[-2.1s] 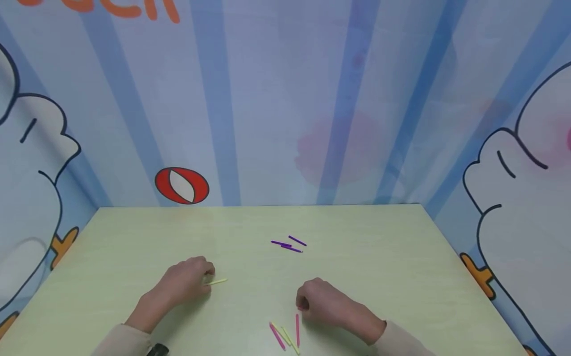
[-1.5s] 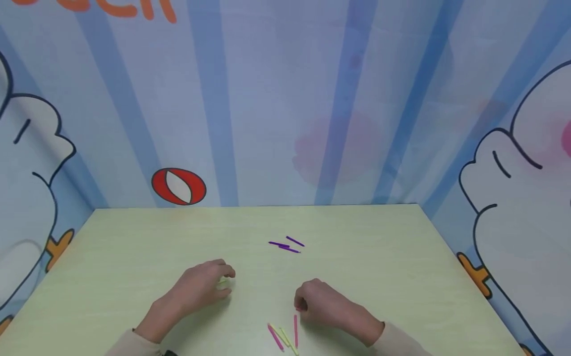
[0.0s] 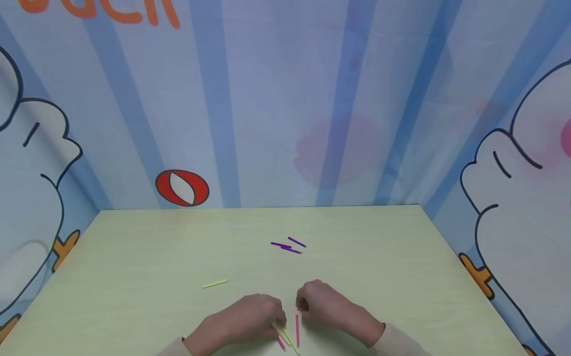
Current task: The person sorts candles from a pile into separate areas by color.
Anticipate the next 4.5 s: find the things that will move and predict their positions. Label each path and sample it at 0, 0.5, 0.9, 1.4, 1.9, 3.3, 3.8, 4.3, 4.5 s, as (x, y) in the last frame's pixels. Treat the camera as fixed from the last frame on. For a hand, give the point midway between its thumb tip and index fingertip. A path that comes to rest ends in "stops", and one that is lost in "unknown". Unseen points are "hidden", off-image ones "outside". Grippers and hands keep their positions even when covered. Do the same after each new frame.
yellow candle: (283, 335) (281, 333) (279, 333) (280, 332) (276, 321) (239, 299) (228, 292) (218, 289) (216, 288)
left hand: (277, 320) (276, 320) (274, 320) (274, 318) (269, 310) (235, 291) (225, 285) (216, 284) (214, 282)

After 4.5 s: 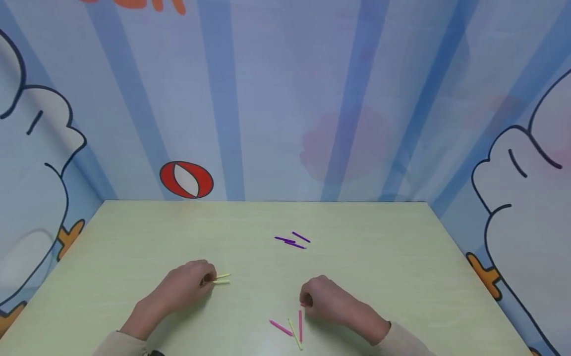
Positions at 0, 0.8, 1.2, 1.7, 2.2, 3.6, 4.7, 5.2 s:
left hand: (218, 276) (218, 275) (218, 276) (227, 275) (255, 288) (292, 317) stops

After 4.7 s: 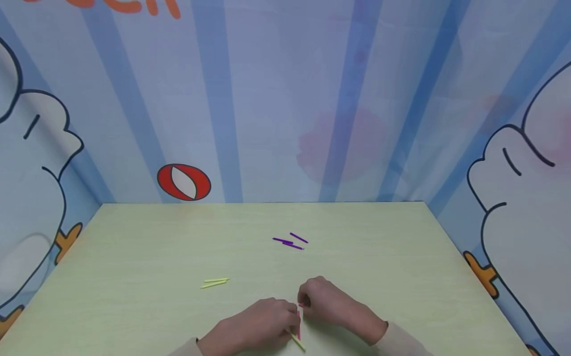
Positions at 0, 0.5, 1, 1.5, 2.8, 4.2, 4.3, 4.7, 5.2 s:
yellow candle: (296, 339) (294, 336) (287, 322) (275, 309) (221, 286) (213, 293) stops
left hand: (290, 321) (289, 318) (279, 309) (271, 299) (220, 280) (213, 285) (212, 285) (216, 281) (242, 282)

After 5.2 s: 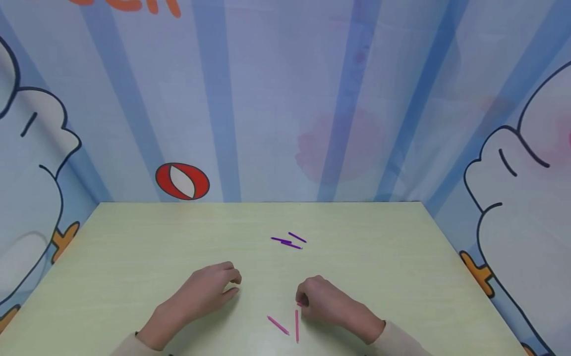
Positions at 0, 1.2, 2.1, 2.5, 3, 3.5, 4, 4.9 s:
left hand: (241, 281) (276, 314) stops
right hand: (301, 298) (302, 298) (310, 298) (323, 294) (331, 290) (334, 284) (333, 280) (294, 312)

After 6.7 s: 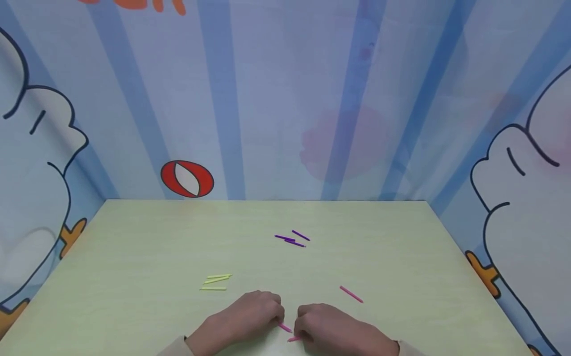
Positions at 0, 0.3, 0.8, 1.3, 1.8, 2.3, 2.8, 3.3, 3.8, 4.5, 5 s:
pink candle: (297, 338) (300, 336) (314, 311) (337, 287) (346, 283) (348, 285) (349, 286) (351, 288) stops
right hand: (304, 328) (304, 325) (316, 304) (336, 282) (340, 279) (346, 281) (346, 282) (332, 277) (311, 308) (299, 325) (296, 317)

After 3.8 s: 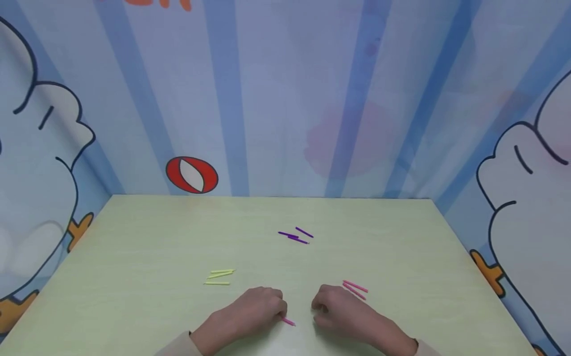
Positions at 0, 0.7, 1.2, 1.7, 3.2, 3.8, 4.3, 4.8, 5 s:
pink candle: (286, 320) (287, 318) (290, 317) (295, 317) (313, 302) (324, 297) (330, 293) (334, 291) (336, 291)
left hand: (280, 306) (281, 304) (282, 304) (288, 304) (302, 291) (311, 286) (317, 283) (321, 281) (324, 281)
right hand: (314, 304) (302, 321) (299, 313) (296, 306) (316, 294) (326, 289) (332, 286) (337, 287) (339, 287)

